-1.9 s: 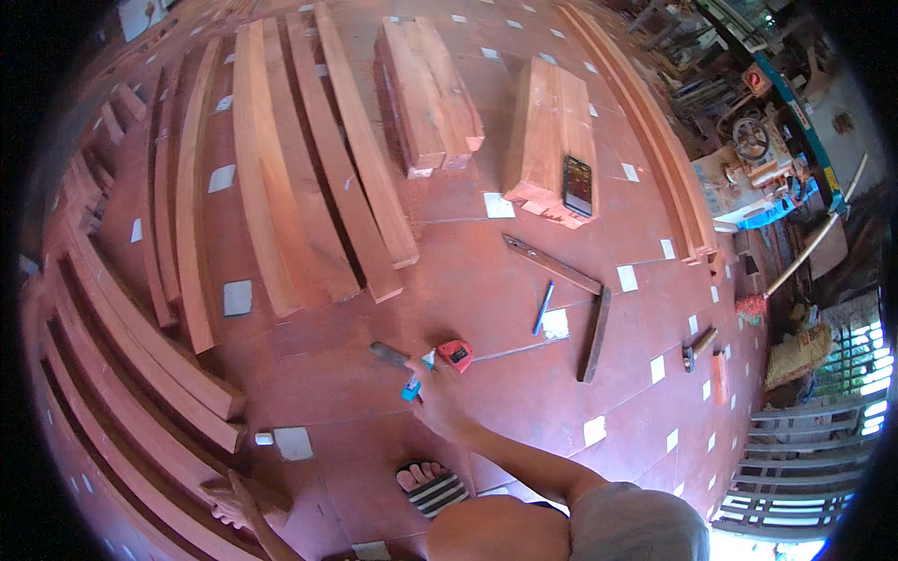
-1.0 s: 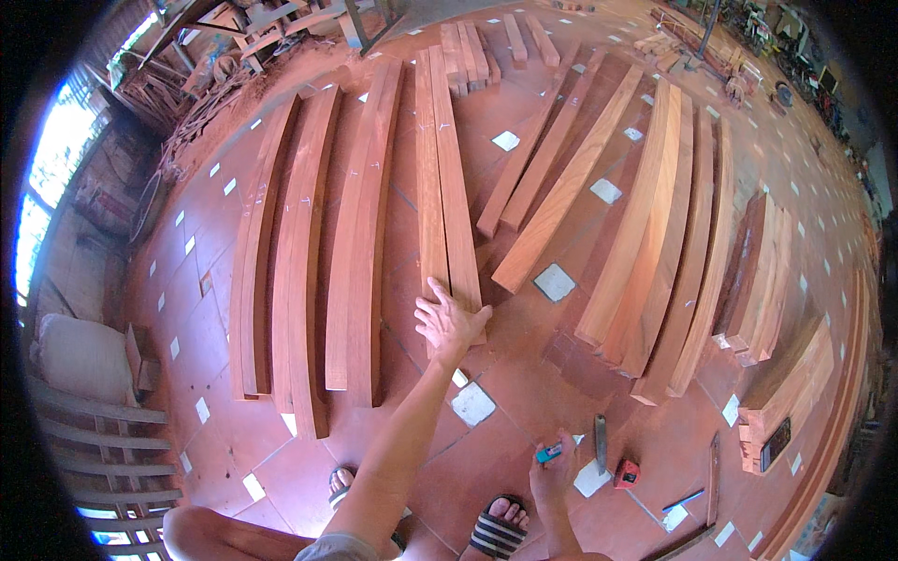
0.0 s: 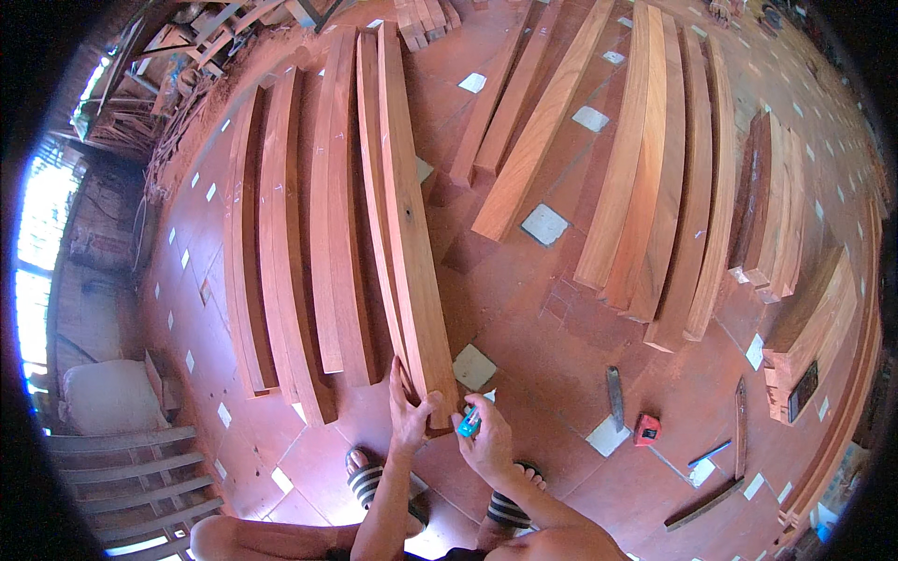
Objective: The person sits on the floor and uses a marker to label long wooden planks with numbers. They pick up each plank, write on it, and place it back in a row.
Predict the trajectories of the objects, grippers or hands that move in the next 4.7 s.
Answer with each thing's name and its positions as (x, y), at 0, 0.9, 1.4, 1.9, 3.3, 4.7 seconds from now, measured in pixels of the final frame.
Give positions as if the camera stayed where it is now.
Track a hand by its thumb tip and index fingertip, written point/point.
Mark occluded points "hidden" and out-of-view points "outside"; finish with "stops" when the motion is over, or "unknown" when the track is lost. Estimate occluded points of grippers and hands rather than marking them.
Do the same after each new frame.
teal and white marker pen: (469, 422) (479, 409) (465, 391) (501, 417) (493, 425) (477, 426)
long orange-brown wooden plank: (383, 224) (389, 239) (377, 244) (378, 233) (376, 234) (358, 247)
left hand: (438, 394)/(398, 357) (447, 426)/(395, 389) (423, 418)/(421, 404) (429, 410)/(420, 398) (423, 407)/(423, 398) (368, 414)/(409, 421)
right hand: (454, 416)/(470, 398) (473, 414)/(475, 388) (445, 408)/(467, 373) (472, 431)/(495, 399) (468, 430)/(491, 410) (456, 430)/(479, 408)

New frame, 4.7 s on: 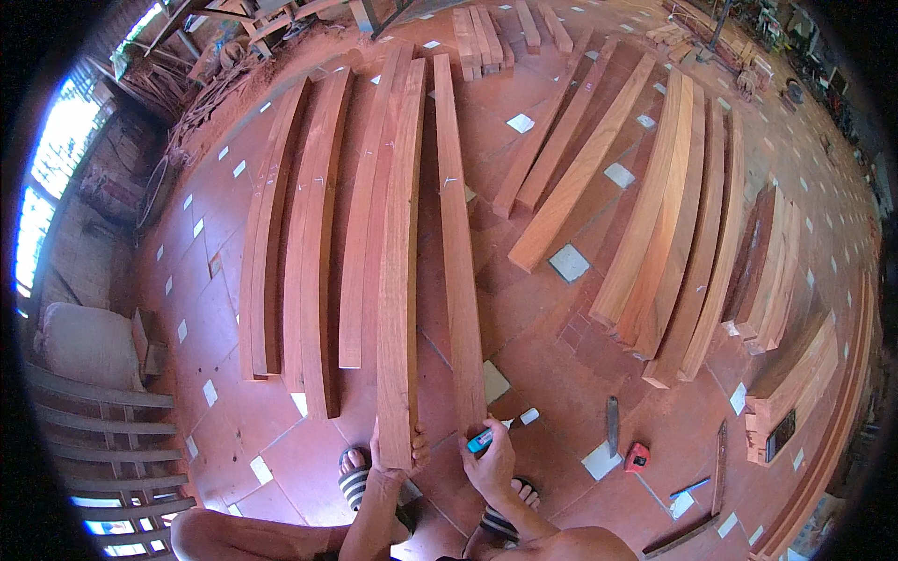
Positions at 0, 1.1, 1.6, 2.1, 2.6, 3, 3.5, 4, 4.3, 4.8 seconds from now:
teal and white marker pen: (483, 439) (462, 447) (491, 443) (518, 449) (517, 449) (509, 474) (529, 468) (539, 423) (518, 394) (524, 380)
long wooden plank with dark knot: (456, 238) (450, 248) (462, 255) (480, 262) (477, 252) (453, 268) (446, 288) (431, 280) (421, 285) (401, 293)
long orange-brown wooden plank: (398, 252) (407, 244) (413, 249) (419, 250) (420, 267) stops
left hand: (373, 415)/(417, 427) (416, 425)/(383, 422) (425, 429)/(393, 419) (442, 430)/(411, 419) (494, 403)/(473, 391) (439, 393)/(480, 394) (459, 425)/(469, 407) (433, 434)/(444, 418) (421, 439)/(429, 433) (376, 458)/(402, 455)
right hand: (461, 441)/(487, 422) (440, 458)/(466, 429) (459, 462)/(492, 429) (486, 462)/(507, 437) (482, 466)/(505, 438) (479, 483)/(502, 460) (503, 462)/(517, 456) (517, 411)/(528, 407) (491, 387)/(505, 375) (502, 375)/(515, 363)

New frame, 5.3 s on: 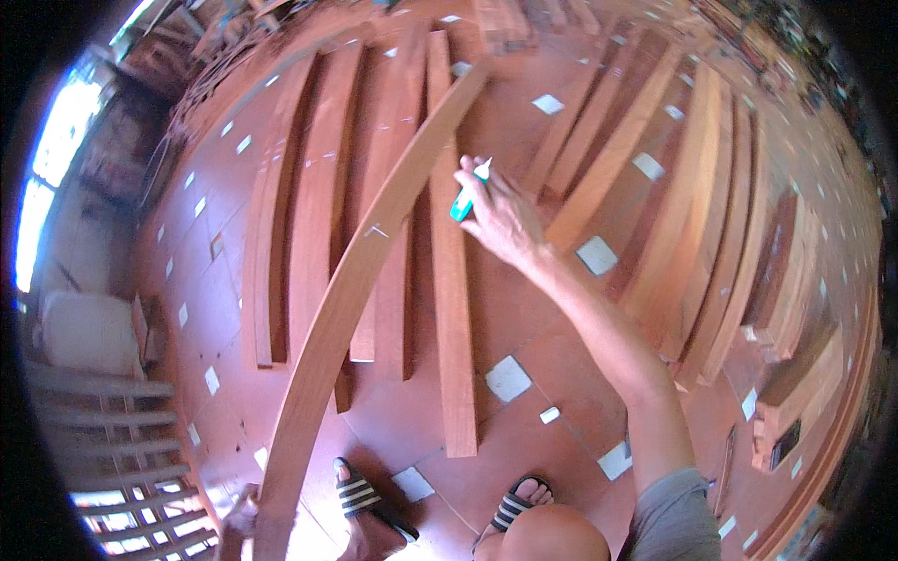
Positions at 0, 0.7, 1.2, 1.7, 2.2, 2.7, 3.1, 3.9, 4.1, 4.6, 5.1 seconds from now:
teal and white marker pen: (467, 196) (453, 237) (677, 453) (677, 464) (594, 370) (508, 237) (496, 229) (505, 433) (510, 424) (510, 375) (528, 385)
long wooden plank with dark knot: (354, 273) (318, 363) (423, 387) (560, 308) (540, 249) (495, 221) (484, 211) (482, 230) (482, 224) (481, 205) (491, 203)
long orange-brown wooden plank: (449, 245) (449, 245) (449, 245) (449, 245) (451, 218) (453, 221) (454, 215) (452, 232) (453, 228) (453, 208) (449, 209)
left hand: (319, 495)/(307, 476) (225, 529)/(208, 496) (208, 286)/(208, 275) (411, 324)/(392, 283) (484, 422)/(442, 384) (478, 409)/(446, 385) (478, 414)/(446, 387) (472, 450)/(441, 389) (471, 448)/(440, 384) (471, 413)/(440, 343) (469, 413)/(434, 345)
right hand: (465, 216)/(460, 172) (447, 241)/(422, 225) (638, 473)/(659, 428) (643, 478)/(674, 442) (567, 369)/(590, 354) (483, 237)/(512, 234) (475, 227)/(504, 210) (470, 451)/(512, 401) (483, 443)/(515, 394) (486, 400)/(515, 344) (497, 397)/(536, 357)

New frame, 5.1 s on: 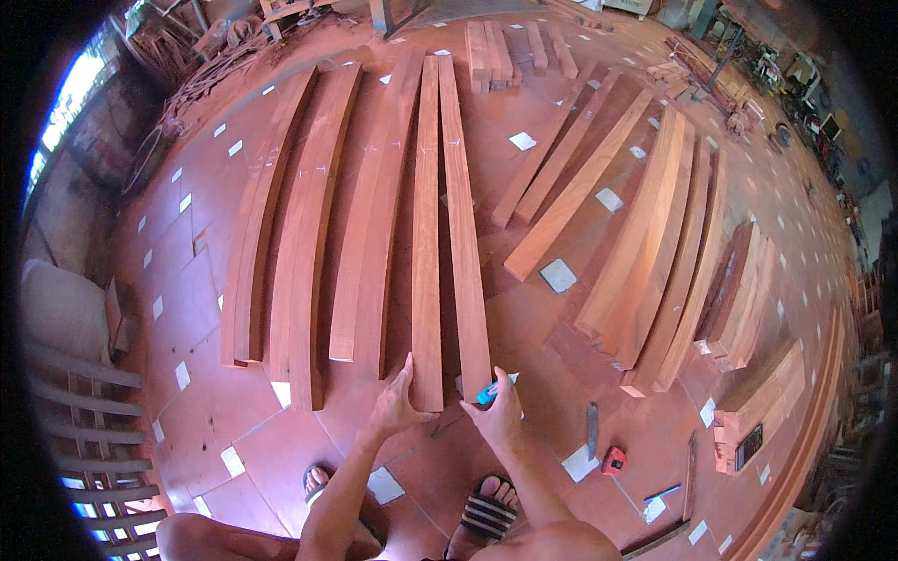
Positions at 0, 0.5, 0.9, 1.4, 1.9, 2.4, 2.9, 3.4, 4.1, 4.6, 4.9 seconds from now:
teal and white marker pen: (492, 391) (544, 344) (554, 248) (562, 348) (517, 372) (489, 376) (488, 374) (483, 371) (477, 373) stops
long wooden plank with dark knot: (464, 224) (501, 208) (527, 155) (505, 198) (485, 209) (481, 317) (482, 331) (467, 223) stops
long orange-brown wooden plank: (427, 227) (433, 235) (433, 273) (433, 233) (421, 223) (484, 204) (491, 192) (430, 237) (428, 231) stops
left hand: (437, 417)/(405, 351) (442, 411)/(409, 362) (448, 407)/(409, 364) (450, 402)/(415, 365) (416, 397)/(396, 363) (536, 303)/(442, 251) (553, 272)/(449, 225) (446, 390)/(408, 339) (427, 388)/(417, 356) (433, 400)/(404, 356) (434, 402)/(401, 356)
right hand: (463, 403)/(500, 365) (481, 334)/(555, 300) (487, 233)/(571, 204) (508, 326)/(555, 308) (487, 356)/(516, 347) (464, 373)/(501, 353) (463, 372)/(497, 351) (457, 372)/(492, 347) (454, 374)/(486, 350) stops

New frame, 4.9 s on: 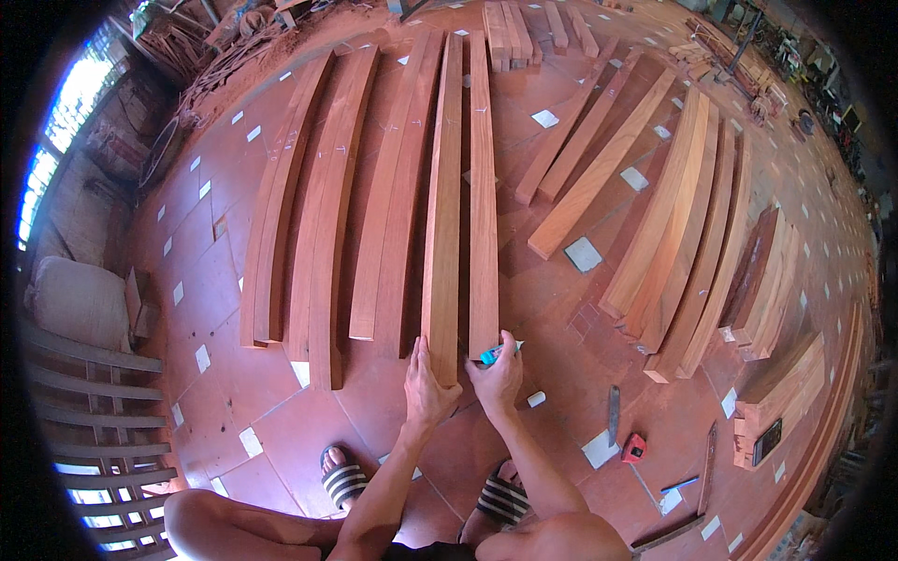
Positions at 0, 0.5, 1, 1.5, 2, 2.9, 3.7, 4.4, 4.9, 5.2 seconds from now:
left hand: (453, 383)/(420, 335) (453, 382)/(421, 335) (441, 380)/(421, 336) (440, 376)/(419, 335) (441, 380)/(417, 335) (445, 382)/(415, 337) (445, 383)/(414, 342) (429, 389)/(440, 362) (431, 388)/(439, 365) (447, 390)/(427, 363)

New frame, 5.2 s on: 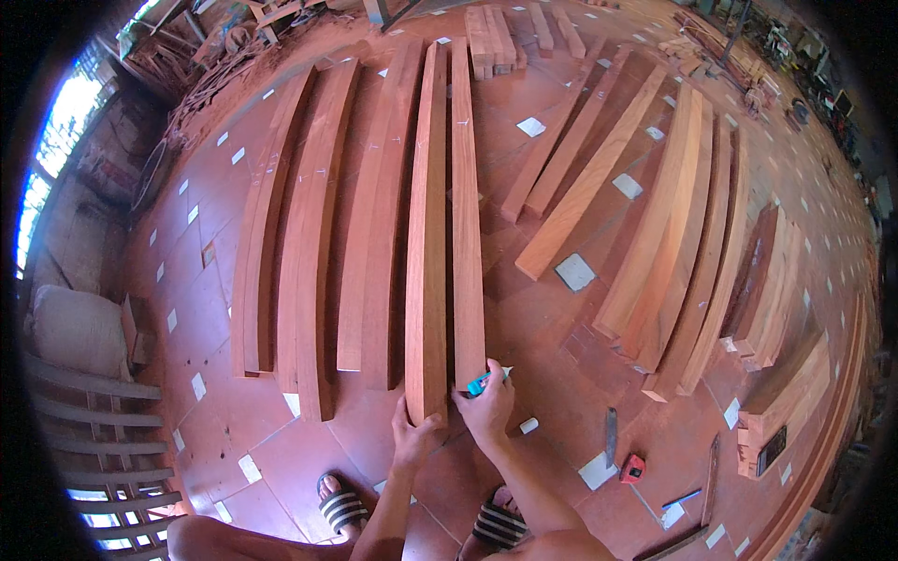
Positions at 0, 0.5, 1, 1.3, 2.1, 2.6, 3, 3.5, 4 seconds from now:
teal and white marker pen: (481, 383) (515, 393) (510, 414) (510, 423) (463, 444) (482, 443) (531, 435) (568, 426) (558, 448)
long wooden plank with dark knot: (467, 213) (480, 222) (477, 231) (478, 236) (460, 255) (468, 252) (499, 259) (502, 259) (513, 273)
long orange-brown wooden plank: (427, 229) (428, 230) (426, 236) (425, 237) (421, 251) (440, 250) (467, 258) (478, 267) (488, 282)
left hand: (438, 417)/(418, 389) (441, 419)/(408, 390) (440, 419)/(408, 387) (438, 420)/(406, 390) (429, 419)/(408, 394) (458, 418)/(429, 387) (497, 423)/(479, 406) (520, 420)/(515, 417) (460, 367)/(457, 352)
right hand: (457, 387)/(490, 360) (482, 394)/(503, 373) (480, 417)/(501, 391) (476, 427)/(500, 403) (440, 444)/(472, 417) (474, 440)/(491, 415) (510, 440)/(532, 414) (531, 439)/(573, 406) (520, 456)/(574, 425)

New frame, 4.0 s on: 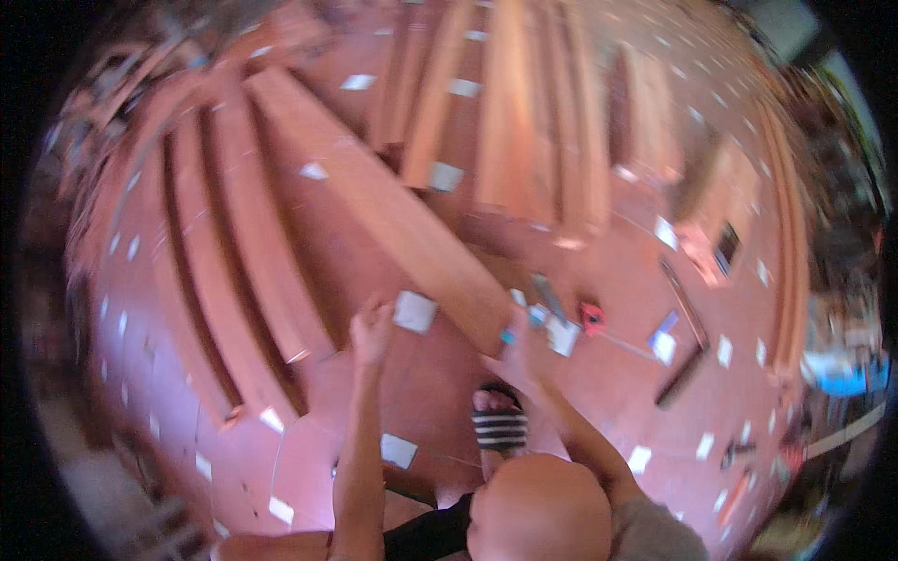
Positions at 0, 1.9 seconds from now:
teal and white marker pen: (511, 334) (586, 319)
long wooden plank with dark knot: (389, 203) (482, 313)
long orange-brown wooden plank: (372, 222) (464, 331)
left hand: (387, 306)/(380, 296) (447, 314)/(485, 287)
right hand: (483, 358)/(513, 306) (594, 319)/(583, 323)

